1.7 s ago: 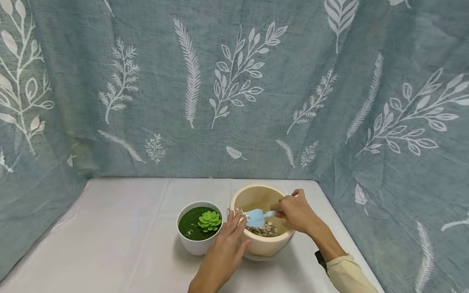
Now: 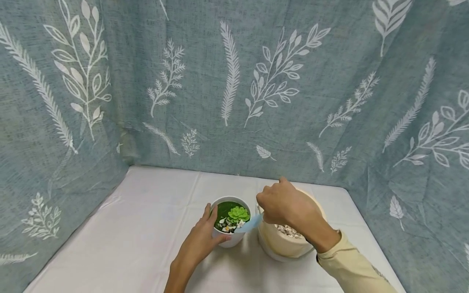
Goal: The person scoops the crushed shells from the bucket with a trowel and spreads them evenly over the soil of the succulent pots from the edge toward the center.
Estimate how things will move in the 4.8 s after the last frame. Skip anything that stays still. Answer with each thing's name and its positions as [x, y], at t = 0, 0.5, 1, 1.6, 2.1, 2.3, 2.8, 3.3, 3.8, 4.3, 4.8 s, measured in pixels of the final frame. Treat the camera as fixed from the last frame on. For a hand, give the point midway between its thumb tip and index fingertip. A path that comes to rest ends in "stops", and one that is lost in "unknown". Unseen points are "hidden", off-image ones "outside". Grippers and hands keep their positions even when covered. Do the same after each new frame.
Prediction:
light blue trowel: [254, 222] [269, 210] [299, 209] [294, 220] [291, 221] [296, 216] [302, 216] [305, 207] [254, 212] [234, 209] [235, 198]
left hand: [215, 218] [217, 217] [261, 215] [267, 219] [266, 219] [267, 219] [267, 219] [248, 212] [218, 214] [214, 214] [213, 213]
right hand: [261, 208] [282, 205] [302, 200] [295, 217] [292, 218] [297, 214] [304, 211] [308, 203] [258, 206] [241, 207] [243, 197]

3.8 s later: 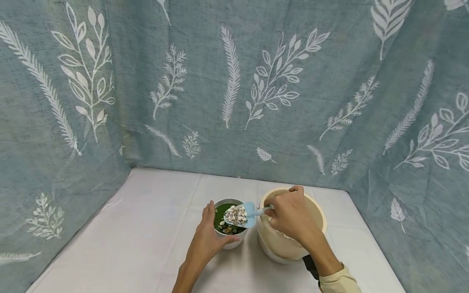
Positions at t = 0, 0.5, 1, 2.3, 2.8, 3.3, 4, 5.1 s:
light blue trowel: [252, 213] [233, 210] [233, 200] [293, 221] [287, 222] [289, 217] [307, 210] [242, 199]
left hand: [217, 215] [214, 215] [212, 214] [269, 221] [270, 222] [269, 221] [266, 217] unknown
right hand: [256, 208] [240, 209] [241, 199] [291, 214] [289, 217] [295, 215] [312, 209] [249, 198]

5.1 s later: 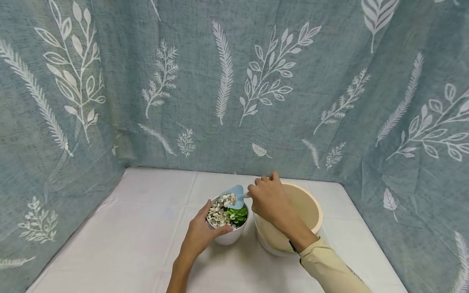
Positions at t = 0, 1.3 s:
light blue trowel: [239, 196] [294, 209]
right hand: [245, 195] [297, 203]

